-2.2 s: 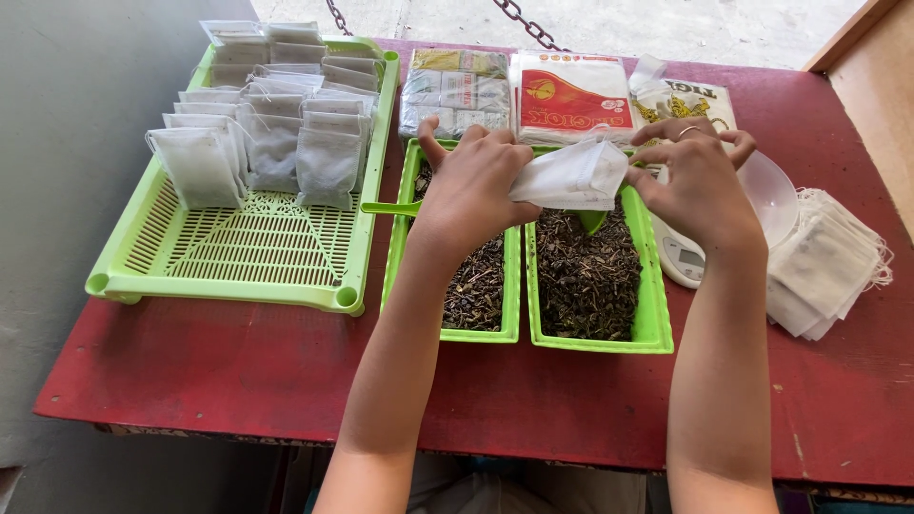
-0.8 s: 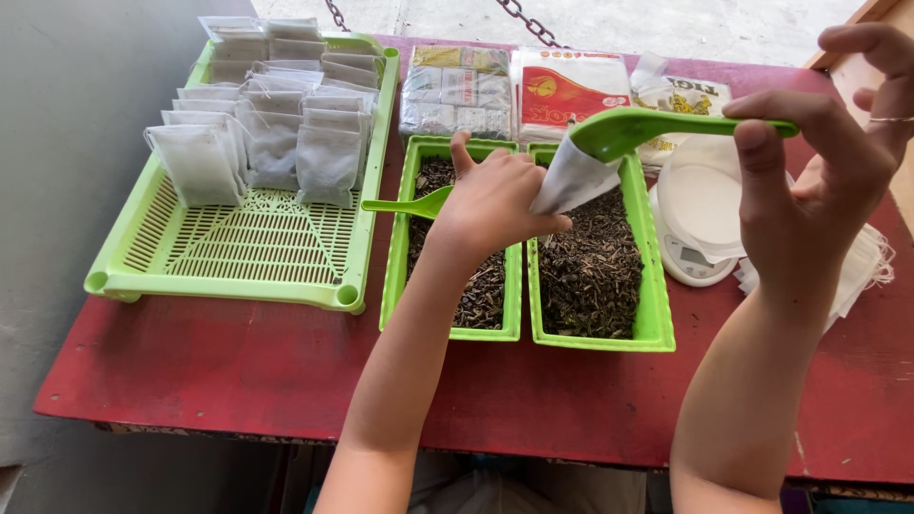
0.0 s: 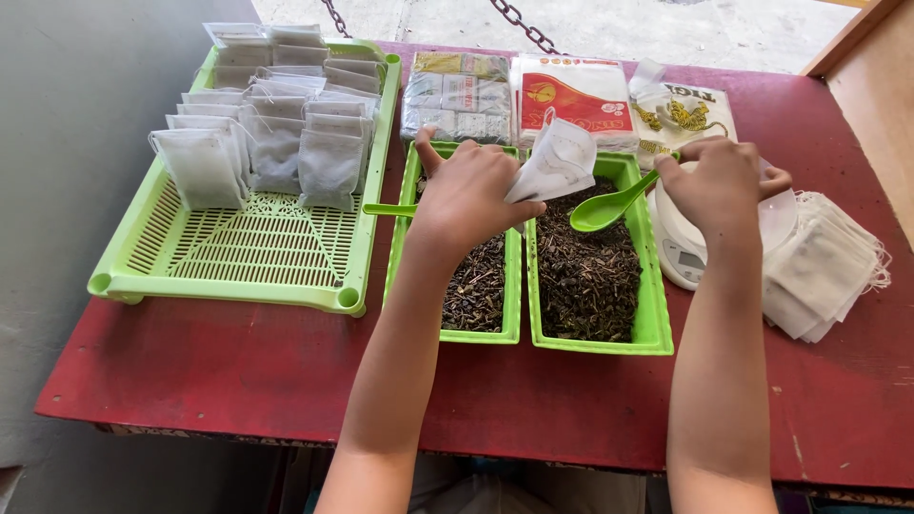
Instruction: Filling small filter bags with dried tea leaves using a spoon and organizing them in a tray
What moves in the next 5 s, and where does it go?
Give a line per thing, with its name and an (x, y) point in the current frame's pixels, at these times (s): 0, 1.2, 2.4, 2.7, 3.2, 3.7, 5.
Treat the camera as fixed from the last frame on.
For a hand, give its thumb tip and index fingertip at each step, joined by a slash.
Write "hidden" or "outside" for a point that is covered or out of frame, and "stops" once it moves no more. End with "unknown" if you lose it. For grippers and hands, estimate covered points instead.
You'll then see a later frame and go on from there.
white filter bag with tea leaves: (554, 163) (605, 157) (610, 107) (606, 113) (616, 130) (621, 132) (597, 167)
left hand: (550, 209)/(506, 206) (594, 204)/(585, 151) (569, 171)/(578, 171) (597, 195)/(571, 162) (591, 202)/(564, 189) (590, 199)/(576, 200) (592, 157)/(586, 157)
right hand: (656, 156)/(671, 162) (632, 149)/(631, 131) (596, 183)/(597, 162) (590, 181)/(591, 163) (604, 180)/(605, 150) (601, 167)/(609, 143) (608, 169)/(608, 148)

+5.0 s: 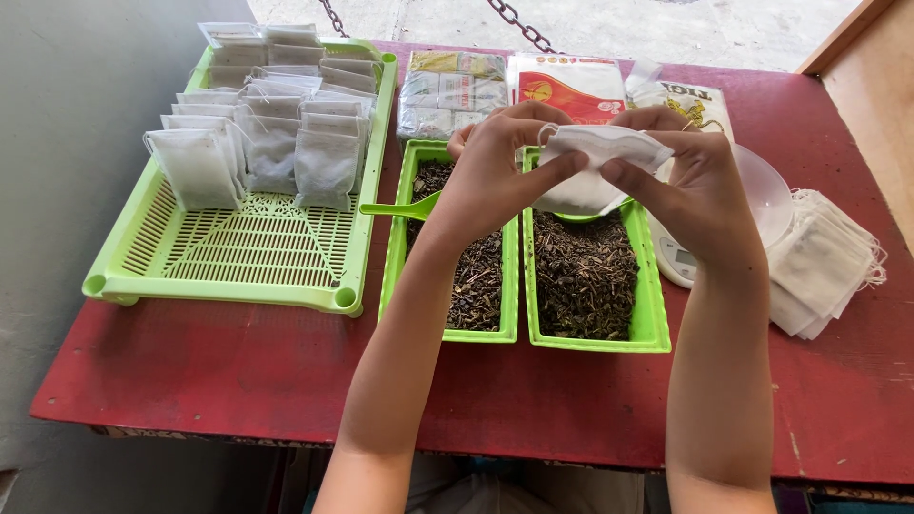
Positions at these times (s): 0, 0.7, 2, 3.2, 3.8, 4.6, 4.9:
white filter bag with tea leaves: (593, 167) (590, 190) (580, 187) (561, 172) (563, 173) (556, 179) (556, 181)
green plastic spoon: (600, 213) (600, 213) (600, 213) (606, 203) (595, 202) (633, 183) (633, 183)
left hand: (588, 157)/(582, 157) (584, 153)/(576, 149) (583, 159)/(568, 150) (553, 222)/(528, 192) (554, 224)/(528, 193) (545, 230)/(519, 202) (545, 231)/(517, 203)
right hand: (604, 169)/(603, 148) (606, 166)/(602, 143) (611, 150)/(621, 141) (633, 192)/(642, 193) (608, 169)/(617, 159) (650, 151)/(667, 150) (651, 151)/(669, 147)

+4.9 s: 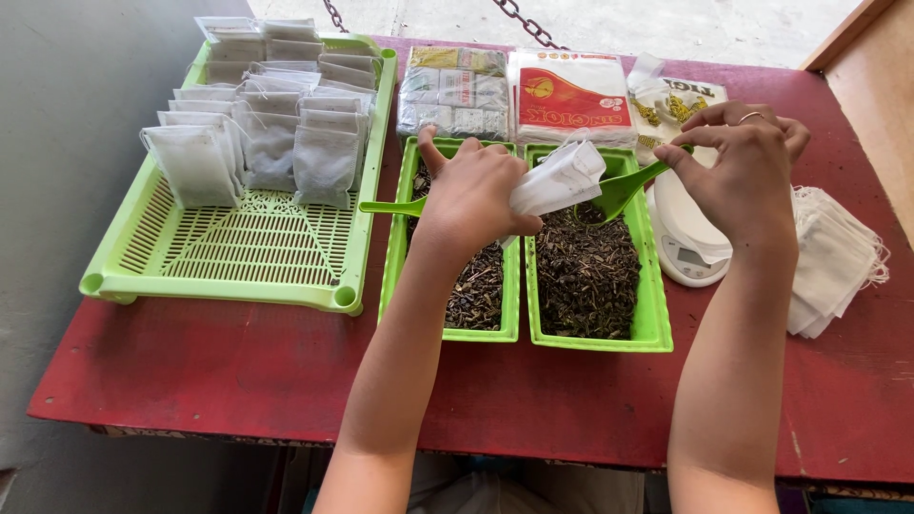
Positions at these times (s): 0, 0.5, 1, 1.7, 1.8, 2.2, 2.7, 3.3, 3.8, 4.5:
white filter bag with tea leaves: (557, 178) (552, 187) (542, 205) (550, 183) (544, 182) (546, 178) (569, 144) (589, 170) (606, 144) (615, 111)
green plastic spoon: (636, 180) (643, 183) (652, 160) (670, 120) (678, 120) (618, 200) (606, 203) stops
left hand: (546, 229)/(518, 201) (538, 236)/(510, 208) (525, 249)/(497, 220) (546, 236)/(507, 223) (540, 233)/(499, 221) (539, 230)/(500, 212) (565, 187)/(528, 165) (575, 171)/(573, 160) (581, 170)/(561, 139) (584, 173)/(571, 152)
right hand: (654, 148)/(671, 144) (661, 148)/(684, 145) (707, 119)/(722, 115) (757, 96)/(747, 102) (753, 85)/(748, 100) (641, 155)/(655, 166) (571, 173)/(581, 146) (619, 151)/(626, 144) (659, 119)/(661, 115) (593, 180)/(594, 158)

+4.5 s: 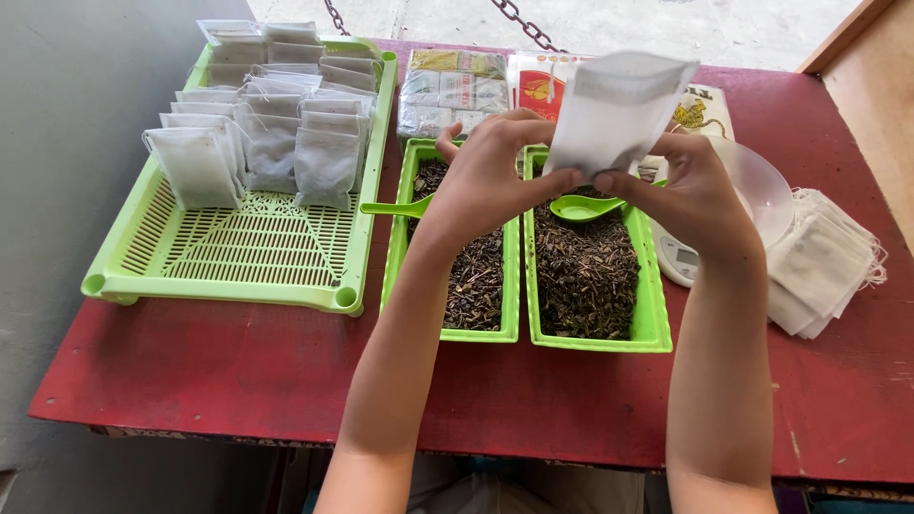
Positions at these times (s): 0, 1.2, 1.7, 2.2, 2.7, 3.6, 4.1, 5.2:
white filter bag with tea leaves: (614, 114) (590, 141) (567, 157) (561, 159) (634, 133) (741, 179) (728, 167) (728, 167)
left hand: (584, 175)/(571, 154) (570, 157)/(566, 149) (537, 152)/(536, 149) (530, 155)/(526, 152) (599, 118)/(598, 120) (716, 159)/(718, 159) (688, 141)/(693, 137) (702, 148)/(706, 135)
right hand: (593, 182)/(593, 160) (572, 151)/(579, 140) (591, 152)/(594, 143) (586, 147)/(592, 138) (667, 126)/(680, 124) (777, 181)/(785, 176) (804, 183)/(804, 175) (763, 164)/(764, 154)

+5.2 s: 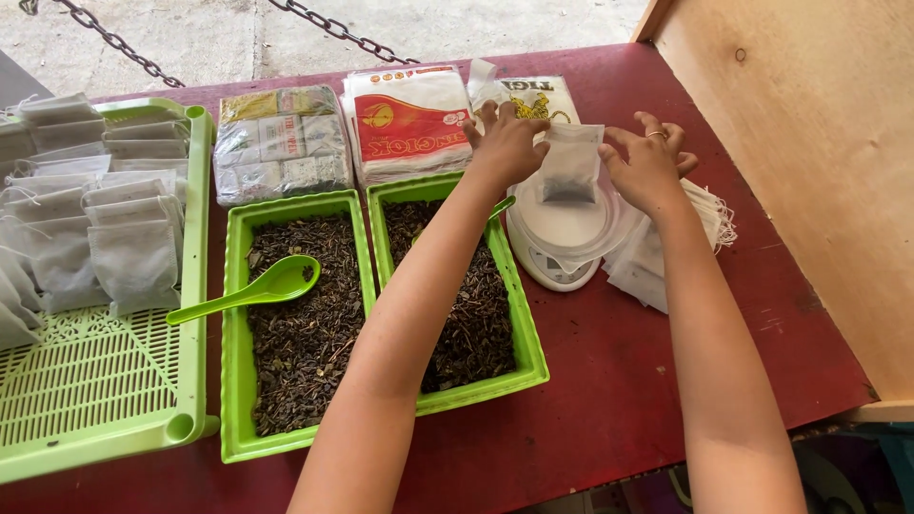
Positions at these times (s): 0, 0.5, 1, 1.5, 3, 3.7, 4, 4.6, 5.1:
white filter bag with tea leaves: (570, 164) (577, 165) (475, 124) (162, 182) (47, 282) stops
left hand: (545, 146)/(548, 131) (553, 132)/(554, 130) (430, 81)/(435, 87) (85, 152)/(88, 148) (30, 238)/(37, 235) (430, 156)/(432, 154) (572, 175)/(575, 174) (635, 239)/(636, 230) (631, 228)/(638, 204)
right hand: (604, 150)/(605, 138) (619, 142)/(625, 135) (525, 93)/(525, 84) (203, 149)/(198, 145) (129, 225)/(124, 221) (505, 138)/(500, 137) (650, 172)/(645, 168) (685, 236)/(687, 227) (691, 194)/(694, 194)

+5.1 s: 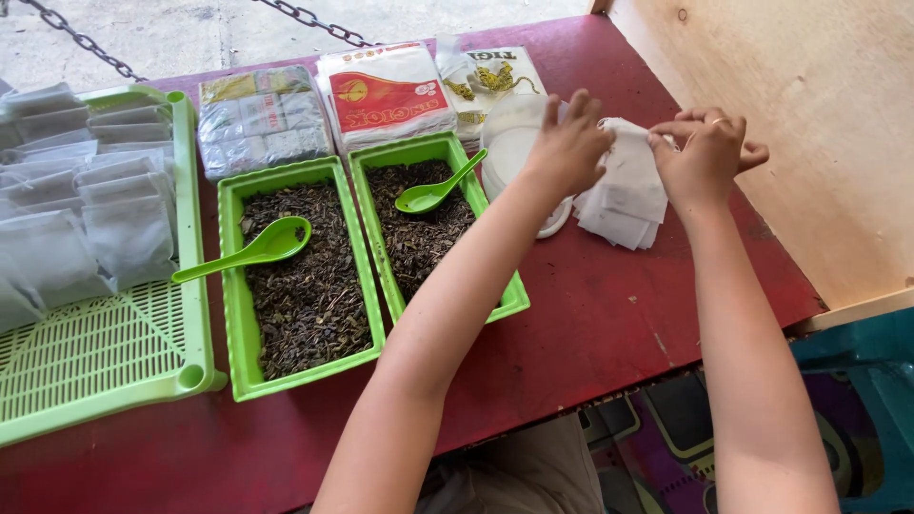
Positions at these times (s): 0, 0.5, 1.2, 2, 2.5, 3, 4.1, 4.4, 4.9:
empty white filter bag: (631, 171) (483, 101) (334, 183) (346, 185) (339, 194) (339, 201) (341, 189) (338, 223) (341, 198)
left hand: (599, 170)/(603, 148) (453, 63)/(460, 86) (307, 138)/(308, 137) (348, 184)/(315, 166) (335, 166)/(338, 178) (330, 166)/(333, 172) (331, 169)/(307, 180) (341, 173)/(315, 187) (331, 175)/(297, 190)
right hand: (649, 136)/(652, 135) (502, 71)/(505, 64) (358, 144)/(348, 118) (364, 163)/(379, 156) (345, 180)/(352, 166) (342, 173)/(336, 152) (371, 141)/(381, 135) (357, 164)/(340, 143) (370, 151)/(372, 146)

